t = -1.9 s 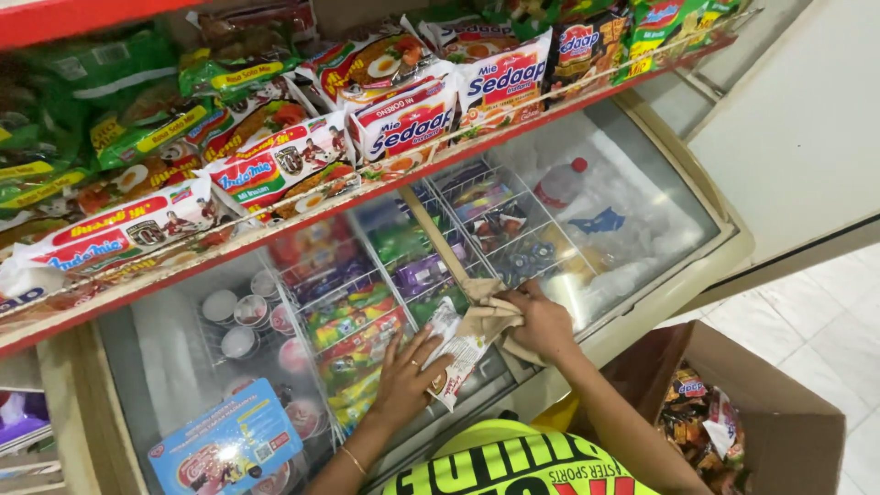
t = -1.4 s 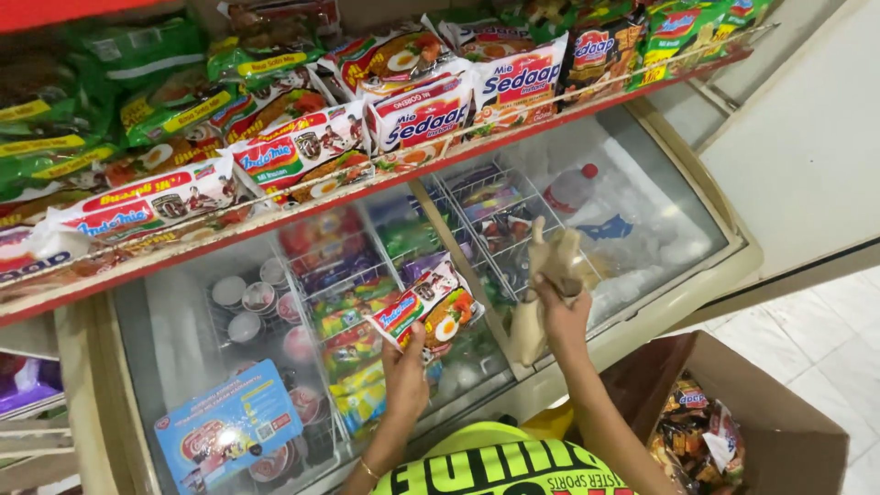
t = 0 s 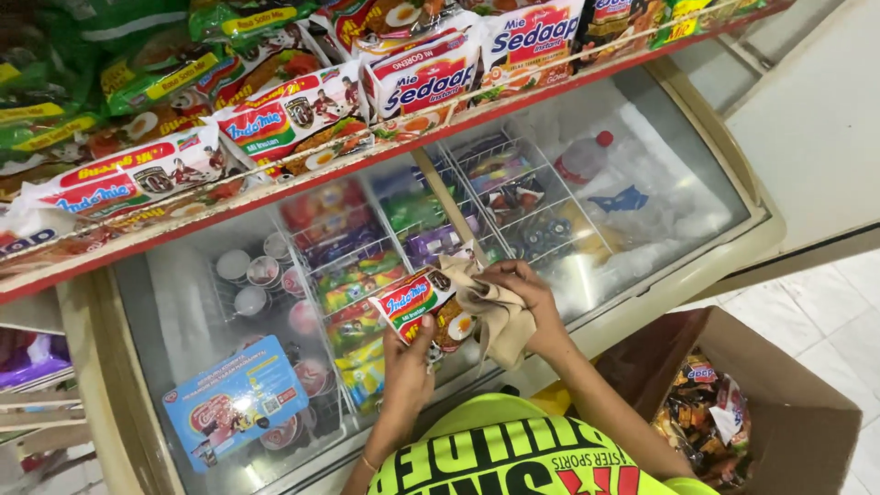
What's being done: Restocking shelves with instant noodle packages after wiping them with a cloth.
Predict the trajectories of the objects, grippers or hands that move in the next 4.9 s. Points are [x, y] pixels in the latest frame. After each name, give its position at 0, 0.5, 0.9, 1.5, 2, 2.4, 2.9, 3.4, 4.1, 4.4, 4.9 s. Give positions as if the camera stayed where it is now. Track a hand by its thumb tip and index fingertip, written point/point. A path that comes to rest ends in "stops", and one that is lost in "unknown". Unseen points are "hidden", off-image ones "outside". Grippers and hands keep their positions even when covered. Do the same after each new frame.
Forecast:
beige wiping cloth: [495, 309] [525, 311] [565, 308] [578, 269] [527, 328] [511, 310] [415, 360] [411, 422] [444, 287] [447, 266] [436, 369]
white and red Indomie noodle packet: [429, 309] [450, 308] [479, 305] [507, 285] [462, 306] [441, 310] [376, 332] [362, 334] [356, 335] [400, 311] [396, 320]
left hand: [427, 321]/[427, 314] [439, 322]/[437, 310] [463, 302]/[453, 292] [507, 296]/[490, 280] [462, 319]/[449, 309] [422, 324]/[414, 315] [318, 375]/[364, 326] [287, 361]/[349, 322] [314, 373]/[321, 338] [288, 380]/[345, 276] [367, 338]/[361, 324]
right hand: [483, 317]/[476, 278] [506, 308]/[510, 275] [560, 304]/[557, 271] [567, 271]/[565, 234] [527, 344]/[510, 302] [514, 276]/[487, 292] [397, 378]/[390, 334] [405, 428]/[384, 408] [433, 296]/[425, 262] [432, 291]/[418, 286] [408, 329]/[399, 327]

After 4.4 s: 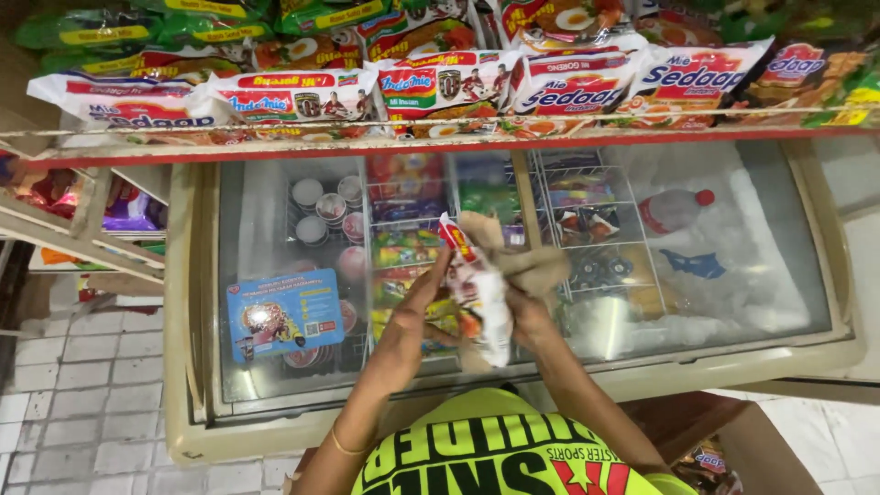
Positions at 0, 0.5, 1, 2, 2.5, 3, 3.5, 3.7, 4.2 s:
beige wiping cloth: [523, 268] [482, 356] [476, 332] [549, 60] [510, 83] [497, 95] [500, 100] [503, 77] [516, 80]
white and red Indomie noodle packet: [476, 292] [462, 298] [438, 271] outside [428, 23] [433, 21] [440, 9] [427, 14] [434, 22]
left hand: [395, 310]/[448, 241] [433, 303]/[429, 289] [429, 297]/[405, 278] [406, 17]/outside [400, 40]/[380, 12] [415, 35]/outside [436, 19]/outside [439, 33]/[413, 16] [446, 28]/[387, 38]
right hand: [501, 285]/[487, 276] [471, 310]/[461, 305] [460, 340]/[465, 301] [535, 53]/[533, 45] [480, 94]/[489, 55] [467, 104]/[485, 72] [469, 104]/[486, 64] [481, 73]/[491, 50] [496, 63]/[505, 54]

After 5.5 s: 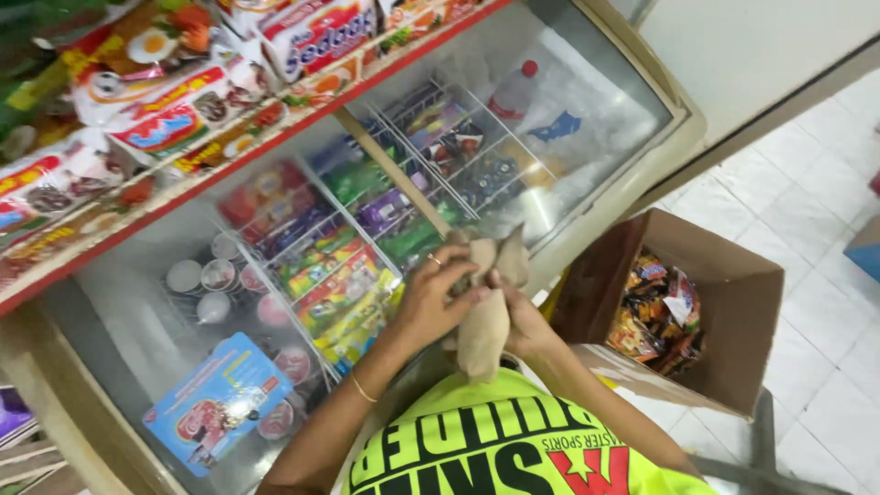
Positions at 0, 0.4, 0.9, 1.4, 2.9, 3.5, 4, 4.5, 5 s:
beige wiping cloth: [488, 296] [652, 262] [735, 255] [696, 288] [423, 286] [463, 240] [437, 255] [445, 303] [425, 199]
white Mie Sedaap noodle packet: [681, 298] [681, 298] [702, 272] [723, 246] [422, 240] [403, 260] [392, 266] [348, 261] [392, 272]
left hand: [488, 293]/[479, 269] [631, 311]/[634, 278] [713, 283]/[696, 284] [677, 298]/[670, 290] [393, 268]/[379, 260] [359, 253]/[364, 247] [377, 257]/[386, 248] [317, 265]/[344, 252] [388, 294]/[381, 284]
right hand: [499, 271]/[479, 286] [670, 236]/[641, 251] [729, 249]/[730, 250] [699, 285]/[696, 275] [443, 308]/[417, 263] [443, 226]/[438, 235] [416, 256]/[418, 235] [446, 306]/[422, 283] [420, 208]/[406, 172]

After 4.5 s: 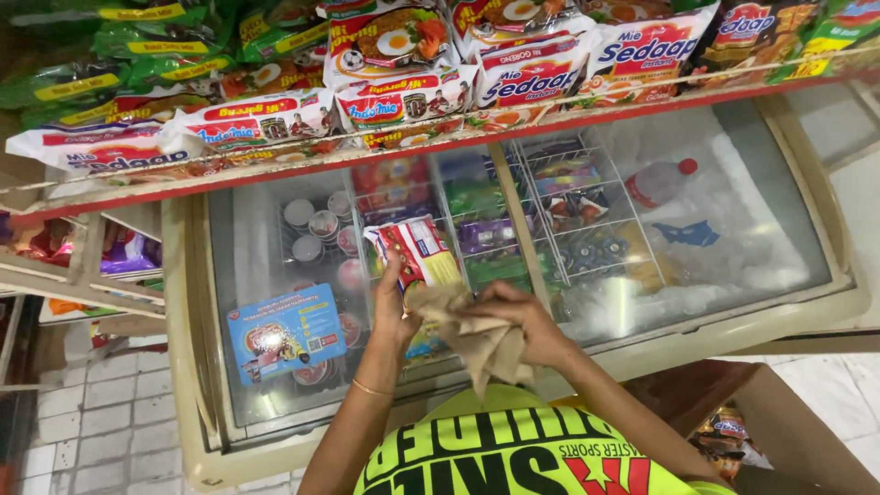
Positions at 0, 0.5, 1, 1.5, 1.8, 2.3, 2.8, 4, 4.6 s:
beige wiping cloth: [474, 337] [504, 242] [510, 307] [523, 339] [511, 325] [551, 280] [480, 309] [516, 288] [513, 329]
white Mie Sedaap noodle packet: [413, 258] [441, 287] [404, 264] [484, 270] [458, 276] [436, 280] [433, 287] [455, 297] [443, 304]
left hand: [387, 249]/[413, 250] [427, 303]/[426, 292] [383, 271]/[391, 267] [447, 280]/[397, 222] [416, 285]/[415, 264] [377, 279]/[406, 275] [394, 286]/[409, 286] [460, 309]/[438, 281] [441, 299]/[432, 250]
right hand: [473, 340]/[464, 310] [495, 247]/[499, 212] [494, 311]/[505, 273] [521, 310]/[525, 279] [512, 295]/[515, 285] [552, 270]/[563, 258] [466, 308]/[464, 278] [518, 267]/[505, 271] [494, 320]/[492, 299]

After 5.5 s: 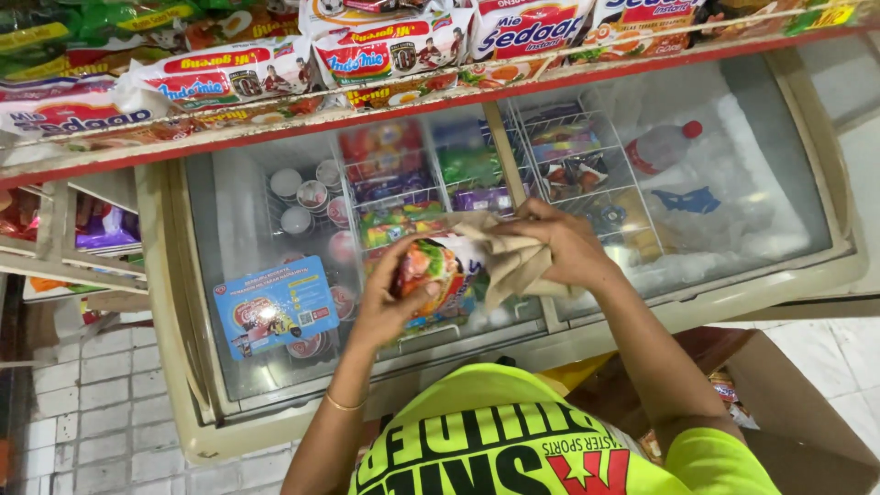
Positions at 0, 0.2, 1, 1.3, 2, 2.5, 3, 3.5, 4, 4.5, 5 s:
beige wiping cloth: [512, 257] [536, 260] [442, 261] [448, 302] [501, 241] [476, 282] [436, 308] [449, 324] [442, 337] [448, 266] [341, 192]
white Mie Sedaap noodle packet: [443, 272] [425, 263] [418, 213] [400, 227] [409, 238] [425, 230] [382, 245] [368, 241] [373, 244] [307, 158] [141, 7]
left hand: [444, 288]/[426, 235] [422, 280]/[397, 223] [400, 220]/[394, 210] [345, 221]/[368, 221] [373, 226]/[393, 227] [397, 221]/[387, 217] [351, 234]/[381, 219] [309, 245]/[381, 193] [304, 238]/[398, 197] [290, 238]/[228, 199] [106, 74]/[48, 50]
right hand: [506, 270]/[493, 236] [529, 262]/[522, 233] [445, 283]/[437, 236] [452, 307]/[441, 279] [503, 238]/[504, 221] [461, 273]/[469, 253] [430, 312]/[430, 283] [454, 329]/[439, 302] [443, 308]/[426, 293] [400, 255]/[406, 179] [299, 192]/[266, 76]

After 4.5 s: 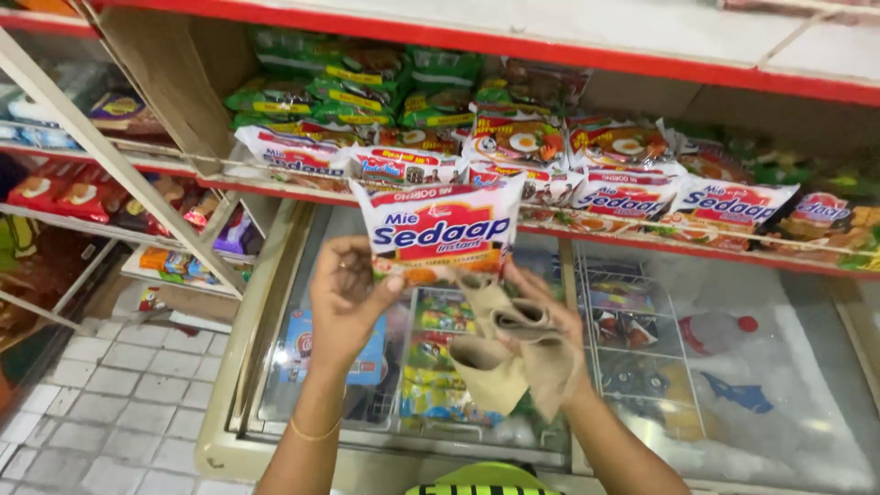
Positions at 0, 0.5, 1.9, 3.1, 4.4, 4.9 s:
beige wiping cloth: [516, 346] [456, 261] [471, 339] outside outside outside
white Mie Sedaap noodle packet: [440, 231] [389, 120] [420, 121] hidden hidden hidden
left hand: [406, 282]/[375, 241] [348, 147]/[325, 127] [419, 140]/[404, 125] outside outside outside
right hand: [480, 324]/[502, 268] [427, 252]/[439, 174] [460, 337]/[445, 289] outside/[684, 485] outside outside

